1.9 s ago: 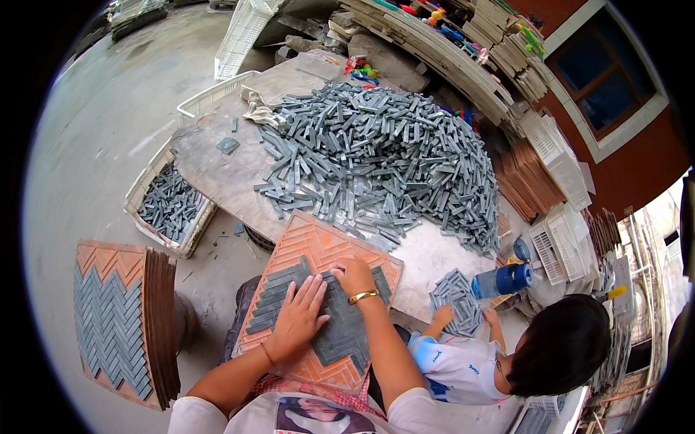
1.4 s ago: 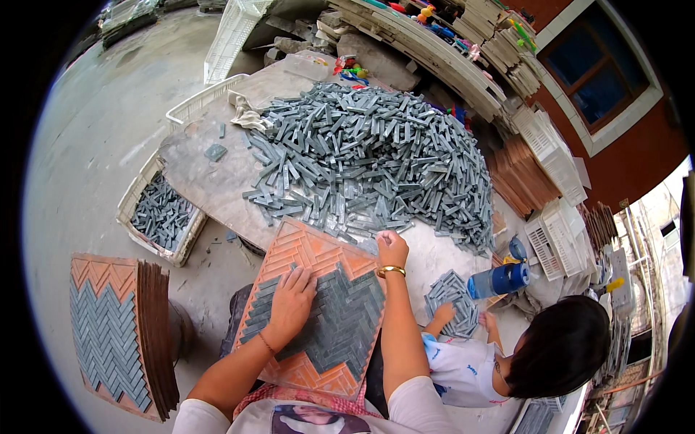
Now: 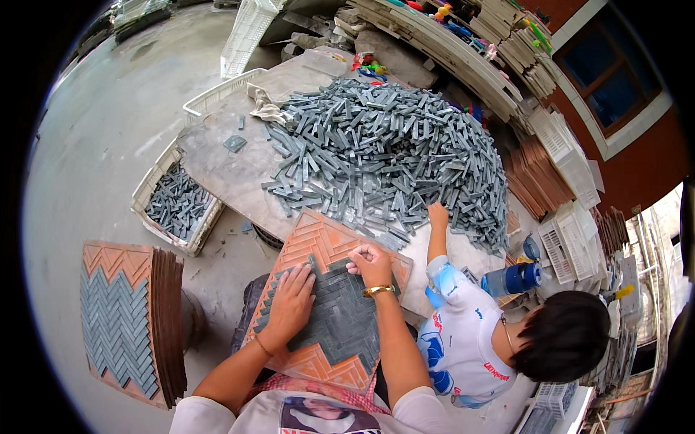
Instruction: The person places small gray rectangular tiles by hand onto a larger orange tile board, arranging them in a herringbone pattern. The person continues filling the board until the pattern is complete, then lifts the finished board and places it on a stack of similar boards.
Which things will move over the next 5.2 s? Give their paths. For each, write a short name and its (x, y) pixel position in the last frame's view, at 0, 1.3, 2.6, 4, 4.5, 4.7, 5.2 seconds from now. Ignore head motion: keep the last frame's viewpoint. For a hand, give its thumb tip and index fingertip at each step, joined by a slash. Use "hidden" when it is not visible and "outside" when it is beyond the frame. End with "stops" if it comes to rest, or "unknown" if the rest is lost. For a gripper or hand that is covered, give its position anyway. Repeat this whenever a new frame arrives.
small gray rectangular tile: hidden (388, 217) (316, 251) stops
small gray rectangular tile: hidden hidden hidden (340, 224) (329, 245) (327, 248) (326, 253)
left hand: (312, 298)/(313, 276) (342, 295)/(339, 266) (318, 298)/(313, 271) (317, 287)/(315, 265) unknown
right hand: (351, 251)/(353, 253) (384, 222)/(388, 218) (319, 251)/(316, 240) (339, 227)/(339, 221) (327, 234)/(324, 231) (327, 234)/(327, 232) (316, 240)/(326, 235)

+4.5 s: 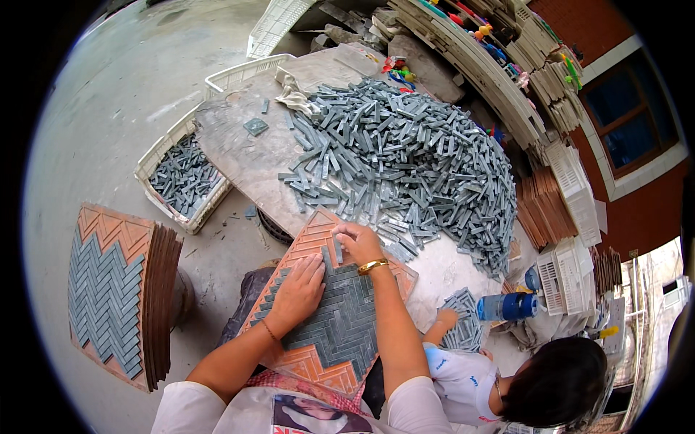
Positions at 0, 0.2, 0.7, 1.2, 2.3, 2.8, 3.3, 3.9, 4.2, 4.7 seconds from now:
right hand: (337, 236)/(335, 232) (337, 235)/(338, 234) (324, 239)/(336, 236) (334, 243)/(335, 240) (341, 260)/(344, 251) (351, 267)/(353, 260) (333, 251)/(330, 240) (330, 252)/(328, 236) (338, 246)/(337, 230) (375, 213)/(378, 216)

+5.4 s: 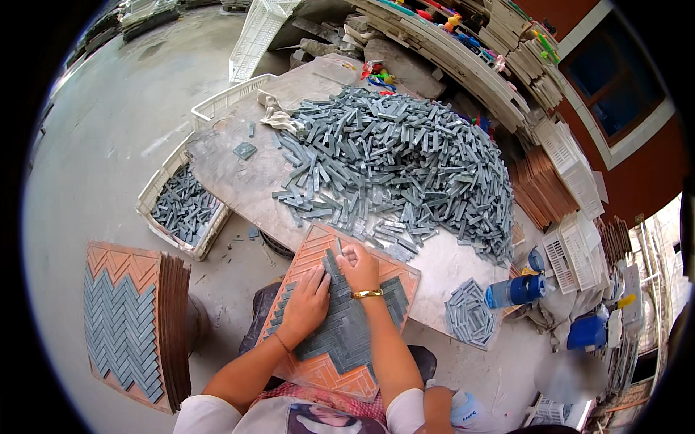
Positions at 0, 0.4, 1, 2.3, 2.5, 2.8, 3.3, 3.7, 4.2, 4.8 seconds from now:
small gray rectangular tile: (340, 246) (359, 252) (346, 266) hidden hidden hidden hidden hidden hidden hidden
small gray rectangular tile: hidden hidden hidden hidden hidden hidden hidden hidden (332, 214) (280, 278)
left hand: (326, 295)/(327, 277) (331, 296)/(331, 278) (323, 296)/(325, 276) (364, 295)/(362, 261) (376, 309)/(381, 281) (357, 299)/(363, 272) (351, 269)/(351, 248) (348, 229)/(344, 220) (337, 220)/(337, 214) (287, 283)/(289, 274)
right hand: (339, 259)/(346, 254) (364, 259)/(365, 251) (351, 268)/(350, 261) (381, 301)/(381, 299) (385, 302)/(385, 301) stops

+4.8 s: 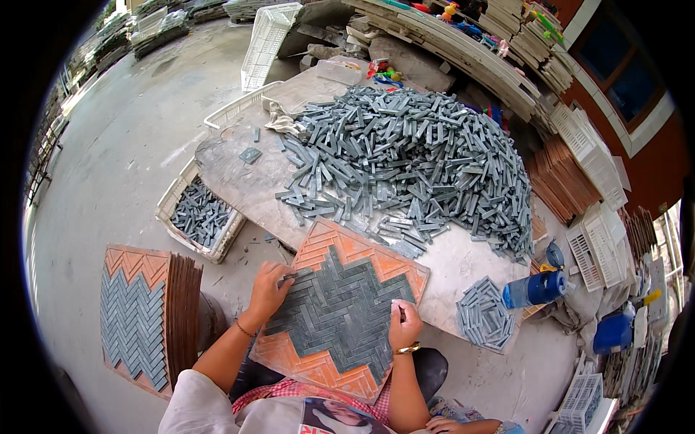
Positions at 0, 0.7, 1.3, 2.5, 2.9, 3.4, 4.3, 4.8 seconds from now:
small gray rectangular tile: (288, 277) (306, 271) (310, 270) hidden hidden hidden hidden hidden
small gray rectangular tile: hidden hidden (307, 187) (310, 260) (310, 261) (314, 261) stops
left hand: (292, 280)/(293, 272) (304, 269)/(305, 265) (301, 202)/(305, 193) (298, 266)/(302, 254) (303, 266)/(307, 262) (303, 266)/(303, 258) (300, 218)/(297, 211) (289, 206)/(288, 203)

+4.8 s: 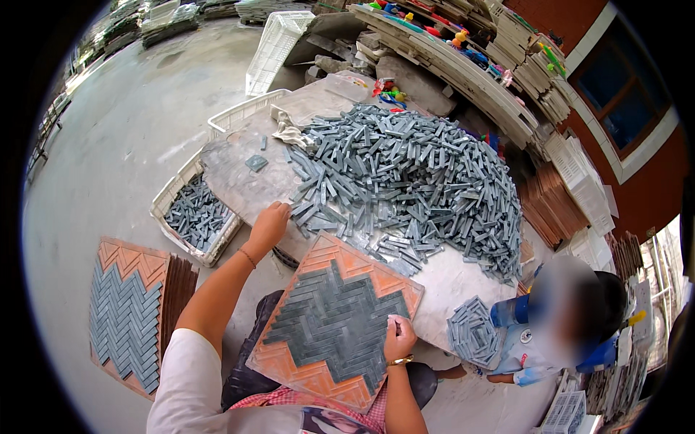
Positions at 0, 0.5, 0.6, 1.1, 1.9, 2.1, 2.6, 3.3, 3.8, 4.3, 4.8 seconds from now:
small gray rectangular tile: (293, 206) (309, 228) (307, 254) (315, 263) (315, 264) (315, 264) hidden hidden hidden hidden hidden
small gray rectangular tile: hidden hidden hidden hidden (296, 206) (298, 208) (309, 257) hidden hidden hidden hidden
left hand: (289, 217)/(288, 214) (297, 233)/(297, 232) (294, 252)/(297, 251) (305, 264)/(307, 261) (292, 217)/(291, 208) (294, 211)/(290, 206) (302, 259)/(300, 258) (319, 281)/(321, 248) (322, 280)/(317, 246) (321, 286)/(318, 251) (308, 303)/(306, 268)
right hand: (392, 318)/(392, 316) (390, 319)/(390, 316) (390, 319)/(390, 316) (389, 319)/(389, 317) (390, 319)/(390, 317) (390, 319)/(391, 317) (390, 319)/(389, 317) (387, 318)/(386, 316) (389, 318)/(389, 314) (378, 317)/(394, 296) (413, 340)/(426, 329)

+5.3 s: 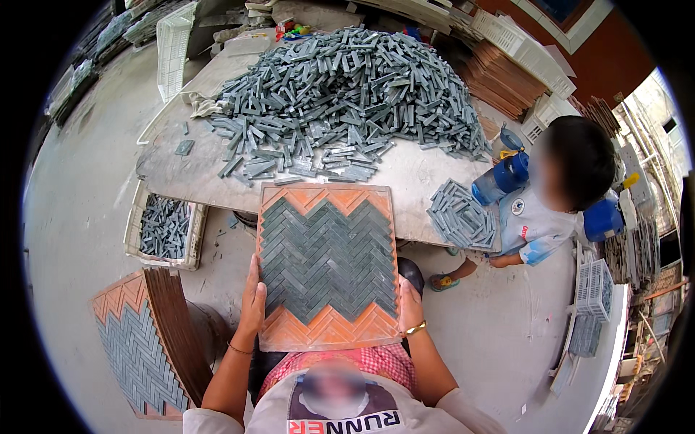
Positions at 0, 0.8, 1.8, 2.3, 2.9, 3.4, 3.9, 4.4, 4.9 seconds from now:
orange herringbone tile board: (328, 265) (324, 262) (319, 260) (319, 260) (314, 263) (314, 262) (318, 261) (323, 259) (329, 263)
small gray rectangular tile: (330, 285) (330, 285) (325, 277) (196, 256) hidden hidden hidden hidden hidden
small gray rectangular tile: hidden hidden hidden (289, 182) (283, 183) (317, 206) (325, 253) (321, 271) (323, 272)
left hand: (265, 282)/(254, 256) (275, 293)/(260, 262) (283, 295)/(257, 264) (181, 254)/(193, 249) (302, 250)/(284, 218) (302, 250)/(284, 217) (297, 250)/(281, 217) (295, 248)/(281, 217) (291, 247)/(278, 215)
right hand: (404, 278)/(393, 275) (326, 293)/(326, 259) (328, 279)/(319, 273) (331, 305)/(328, 285) (289, 187)/(287, 180) (331, 192)/(327, 188) (337, 241)/(335, 237) (329, 269)/(333, 258) (316, 272)/(321, 268)

